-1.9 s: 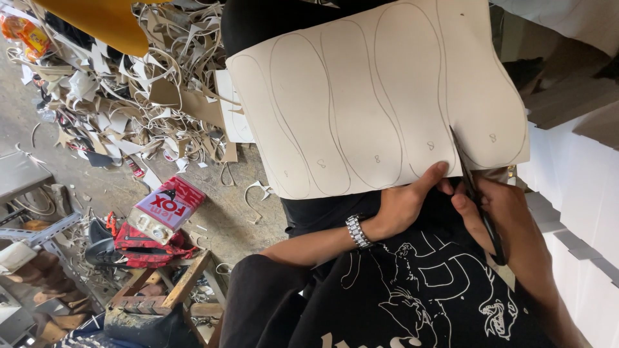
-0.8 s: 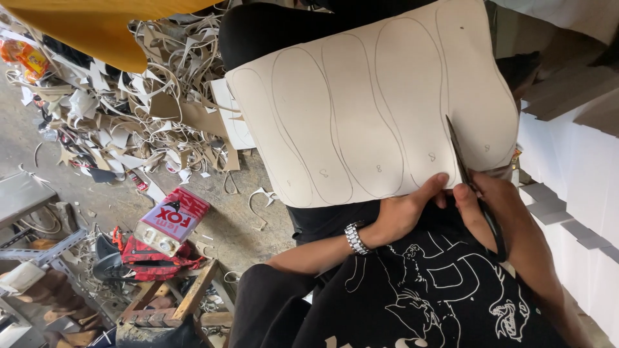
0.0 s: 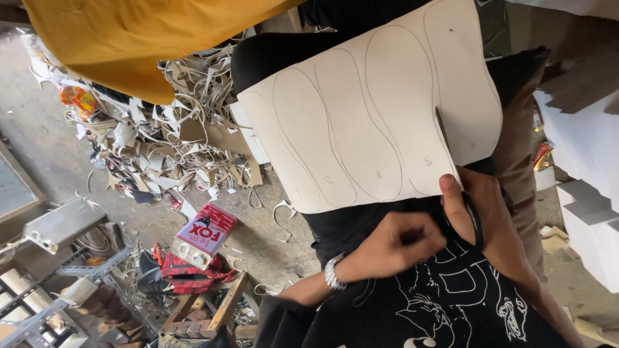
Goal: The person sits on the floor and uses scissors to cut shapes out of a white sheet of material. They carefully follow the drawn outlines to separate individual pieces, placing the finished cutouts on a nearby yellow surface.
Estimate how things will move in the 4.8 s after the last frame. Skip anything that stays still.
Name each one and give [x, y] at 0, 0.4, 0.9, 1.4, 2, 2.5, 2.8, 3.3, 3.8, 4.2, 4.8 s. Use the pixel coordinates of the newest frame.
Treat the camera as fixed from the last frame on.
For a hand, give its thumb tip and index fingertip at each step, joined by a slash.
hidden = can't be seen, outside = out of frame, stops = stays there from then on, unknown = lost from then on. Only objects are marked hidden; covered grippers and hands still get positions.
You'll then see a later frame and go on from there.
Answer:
black-handled scissors: [460, 184] [453, 183] [448, 173] [469, 170] [486, 168] [482, 169] [484, 166] [494, 177] [493, 169] [492, 164] [494, 149]
white sheet with drawn insole outlines: [368, 116] [375, 110] [378, 109] [383, 118] [395, 129] [392, 132] [395, 131] [394, 131] [395, 130] [396, 129] [395, 134]
left hand: [438, 228]/[435, 235] [378, 176]/[404, 148] [385, 184]/[413, 157] [404, 192]/[439, 164] [421, 190]/[455, 169] [423, 199]/[452, 173] [422, 198]/[451, 177] [430, 200]/[447, 172] [435, 201]/[453, 175] [425, 201]/[453, 175] [426, 197]/[457, 178]
right hand: [442, 173]/[449, 200] [434, 177]/[432, 193] [431, 174]/[426, 178] [457, 174]/[443, 175] [481, 175]/[460, 157] [473, 173]/[459, 156] [469, 172]/[458, 164] [473, 176]/[465, 184] [485, 170]/[469, 179] [482, 172]/[471, 176] [476, 164]/[484, 169]

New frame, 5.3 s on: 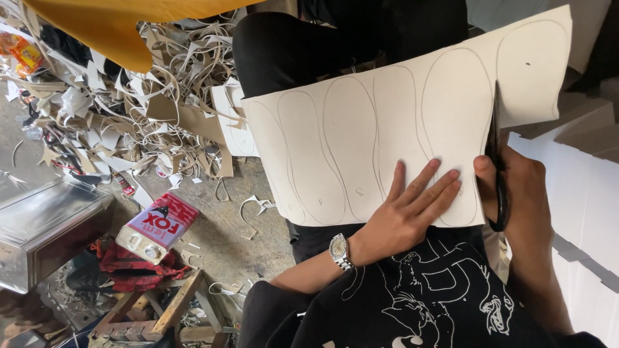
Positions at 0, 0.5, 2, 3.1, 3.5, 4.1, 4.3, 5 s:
black-handled scissors: [495, 153] [501, 143] [487, 121] [592, 182] [522, 154] [440, 182] [443, 187] [433, 211]
white sheet with drawn insole outlines: [397, 137] [391, 143] [360, 147] stops
white insole cutout: hidden hidden [528, 77] [582, 70] [457, 163] [369, 186] [373, 189] [379, 192]
left hand: [422, 198]/[457, 183] [424, 199]/[456, 184] [518, 85]/[506, 26] [587, 55]/[610, 46] [480, 189]/[458, 131] [376, 168]/[367, 163] [380, 169]/[369, 169] [379, 168]/[371, 174]
right hand: [476, 156]/[491, 178] [476, 146]/[500, 163] [468, 125]/[487, 136] [547, 184]/[551, 166] [464, 165]/[498, 182] [424, 188]/[418, 166] [419, 205]/[422, 178] [398, 227]/[435, 213]

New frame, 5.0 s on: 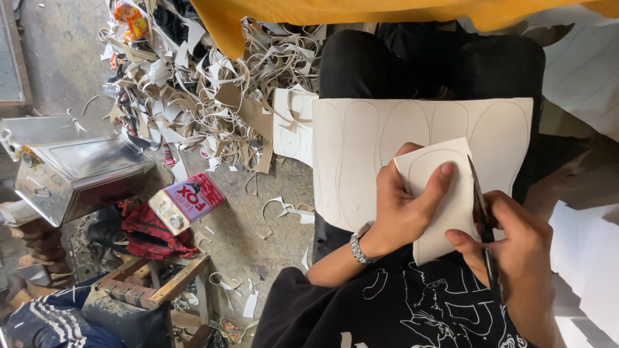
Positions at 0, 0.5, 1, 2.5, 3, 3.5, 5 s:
black-handled scissors: [485, 224] [495, 223] [498, 226] [519, 229] [534, 224] [517, 225] [527, 232]
white insole cutout: [440, 191] [445, 192] [447, 203] [437, 224] [446, 212] [439, 185] [391, 179]
left hand: [449, 167]/[434, 175] [458, 177]/[446, 190] [460, 192]/[461, 191] [469, 223]/[466, 216] [439, 212]/[446, 205] [470, 239]/[478, 216] [432, 204]/[468, 210]
right hand: [448, 230]/[483, 230] [450, 234]/[489, 226] [453, 239]/[489, 226] [470, 252]/[528, 240] [482, 243]/[545, 239] [468, 230]/[506, 222] [473, 254]/[520, 231]

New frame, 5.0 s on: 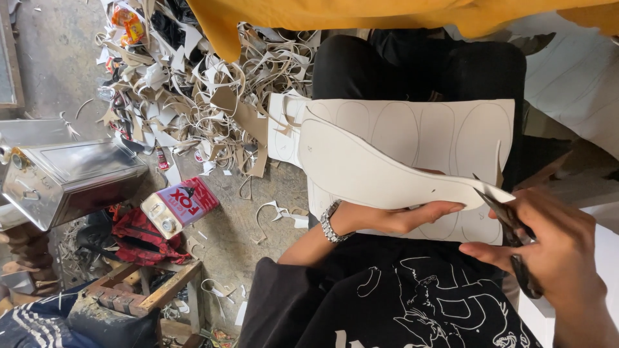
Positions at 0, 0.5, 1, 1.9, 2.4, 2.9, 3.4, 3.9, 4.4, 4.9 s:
black-handled scissors: [511, 222] [509, 226] [502, 225] [489, 226] [490, 222] [488, 218] [488, 214] stops
white insole cutout: [382, 176] [381, 158] [387, 143] [384, 150] [393, 146] [405, 146] [411, 145] [412, 147] [418, 141] [414, 156]
left hand: [422, 201]/[455, 204] [409, 197]/[445, 211] [439, 217]/[443, 208] [430, 184]/[429, 192] [434, 188]/[442, 184] [443, 193]/[448, 195] [453, 196]/[457, 193] [454, 197]/[450, 203] [430, 173]/[410, 190] [428, 172]/[413, 190]
right hand: [460, 245]/[504, 222] [459, 244]/[526, 241] [455, 244]/[513, 239] [444, 248]/[498, 234] [443, 244]/[500, 233] [443, 239]/[488, 218] [443, 236]/[484, 209] [442, 237]/[488, 206] [443, 230]/[486, 207] [441, 232]/[493, 211]

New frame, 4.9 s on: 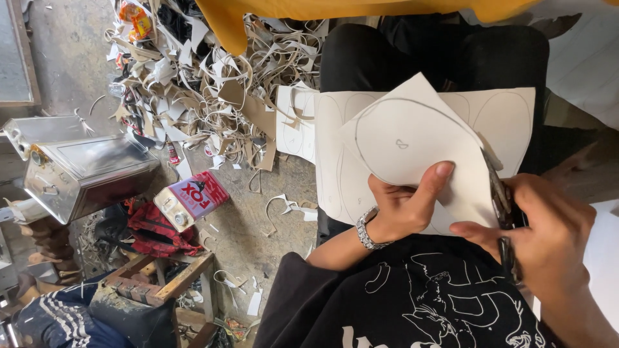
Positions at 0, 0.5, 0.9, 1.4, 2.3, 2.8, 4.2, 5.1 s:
black-handled scissors: [502, 205] [510, 205] [516, 210] [515, 207] [504, 213] [510, 215] [512, 213] [490, 205]
white insole cutout: [426, 150] [435, 157] [443, 174] [446, 182] [441, 195] [445, 205] [422, 213] [418, 165]
left hand: [440, 166]/[423, 184] [454, 177]/[422, 206] [459, 189]/[454, 171] [457, 196]/[456, 183] [446, 189]/[438, 194] [453, 199]/[444, 206] [429, 215]/[428, 215] [449, 203]/[445, 159]
right hand: [453, 229]/[509, 206] [455, 230]/[512, 201] [462, 233]/[518, 202] [462, 228]/[521, 209] [455, 243]/[509, 205] [465, 260]/[531, 223] [466, 246]/[524, 219] [445, 221]/[487, 207]

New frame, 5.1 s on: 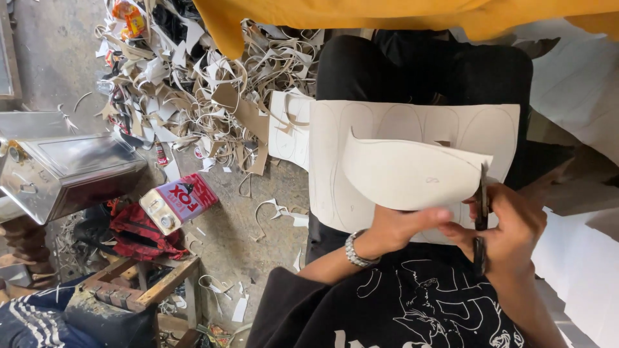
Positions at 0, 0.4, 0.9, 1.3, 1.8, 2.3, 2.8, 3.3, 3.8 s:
black-handled scissors: [481, 215] [498, 224] [509, 226] [509, 226] [509, 225] [508, 224] [502, 219] [495, 216] [492, 216]
white insole cutout: [414, 174] [381, 179] [371, 181] [366, 172] [370, 161] [380, 152] [405, 135] [397, 139] [407, 146]
left hand: [443, 211]/[440, 169] [434, 198]/[452, 191] [429, 198]/[449, 200] [417, 195]/[448, 203] [416, 190]/[448, 206] [445, 224]/[456, 191] [430, 198]/[427, 198] [432, 189]/[433, 193] [441, 194]/[440, 197]
right hand: [438, 229]/[478, 217] [451, 238]/[483, 213] [454, 241]/[497, 215] [455, 244]/[502, 219] [451, 241]/[519, 231] [452, 250]/[516, 226] [449, 239]/[521, 234] [445, 243]/[512, 227] [441, 244]/[499, 216]

